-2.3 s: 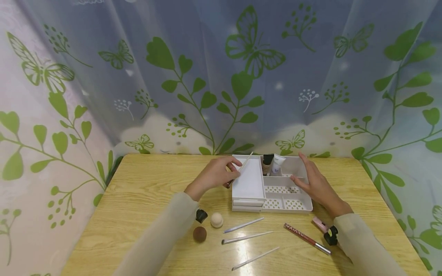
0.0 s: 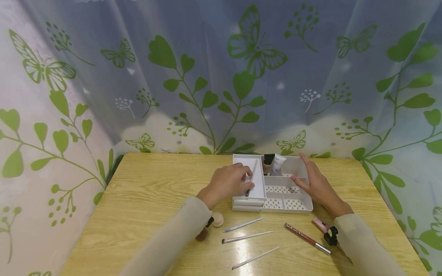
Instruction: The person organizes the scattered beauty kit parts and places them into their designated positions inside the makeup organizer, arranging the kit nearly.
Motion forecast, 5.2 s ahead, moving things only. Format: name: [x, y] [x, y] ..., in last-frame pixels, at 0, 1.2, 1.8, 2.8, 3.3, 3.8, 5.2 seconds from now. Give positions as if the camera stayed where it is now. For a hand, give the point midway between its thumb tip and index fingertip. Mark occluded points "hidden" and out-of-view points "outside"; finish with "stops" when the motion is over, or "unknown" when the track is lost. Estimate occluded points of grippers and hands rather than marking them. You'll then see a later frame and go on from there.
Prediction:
long white makeup brush with dark tip: [249, 236] [249, 236] [249, 236] [249, 236] [249, 236] [249, 236] [253, 225]
left hand: [251, 179] [240, 172] [238, 180] [250, 212] [250, 223] [249, 230] [249, 222]

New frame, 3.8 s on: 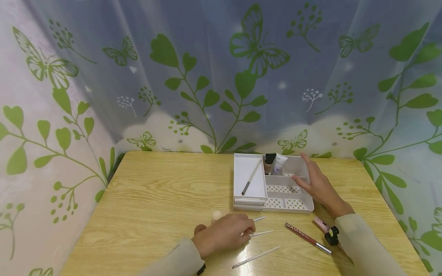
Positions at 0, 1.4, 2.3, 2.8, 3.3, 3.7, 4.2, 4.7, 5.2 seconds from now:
long white makeup brush with dark tip: [250, 235] [254, 224] [244, 193] [244, 180] [245, 171] [245, 172] [246, 173] [248, 177] [249, 177]
left hand: [250, 229] [250, 221] [246, 187] [244, 176] [244, 169] [244, 169] [246, 168] [246, 167] [247, 173]

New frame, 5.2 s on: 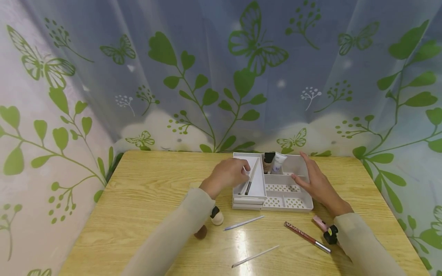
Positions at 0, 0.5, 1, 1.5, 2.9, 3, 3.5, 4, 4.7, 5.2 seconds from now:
thin white makeup brush with small tip: [255, 256] [255, 256] [255, 256] [255, 256] [255, 256] [255, 256] [255, 256] [255, 256] [256, 256] [252, 247]
left hand: [247, 172] [244, 172] [245, 172] [250, 176] [254, 212] [255, 216] [255, 233] [252, 245] [250, 246] [251, 238]

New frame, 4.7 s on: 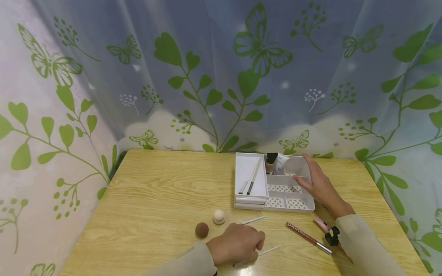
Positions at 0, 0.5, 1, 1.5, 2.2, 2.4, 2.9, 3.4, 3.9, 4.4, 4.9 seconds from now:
thin white makeup brush with small tip: [258, 255] [254, 247] [254, 246] [254, 236] [256, 205] [254, 200] [245, 179] [244, 173] [244, 173] [247, 175] [247, 175]
left hand: [252, 245] [253, 237] [252, 238] [250, 233] [251, 202] [252, 197] [245, 174] [244, 169] stops

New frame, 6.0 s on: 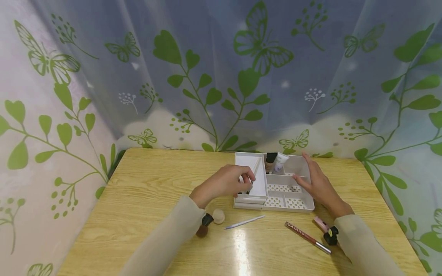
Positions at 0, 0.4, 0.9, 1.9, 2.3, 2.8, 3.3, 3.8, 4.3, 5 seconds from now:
pale blue-white slim makeup brush: [245, 222] [245, 222] [245, 222] [245, 222] [246, 222] [247, 224] [251, 222] [257, 218] [257, 205] [249, 179]
left hand: [250, 182] [249, 192] [250, 209] [244, 219] [244, 218] [245, 219] [247, 217] [252, 214] [251, 205] [245, 178]

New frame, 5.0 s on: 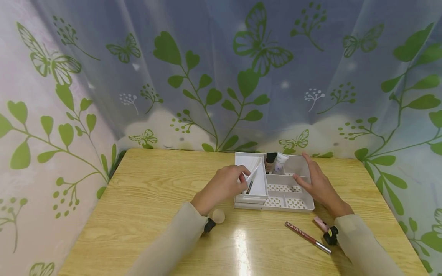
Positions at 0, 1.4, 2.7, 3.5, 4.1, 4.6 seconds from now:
pale blue-white slim makeup brush: [249, 179] [243, 170] stops
left hand: [245, 178] [236, 168] [238, 165] [233, 169] [227, 183] [224, 196]

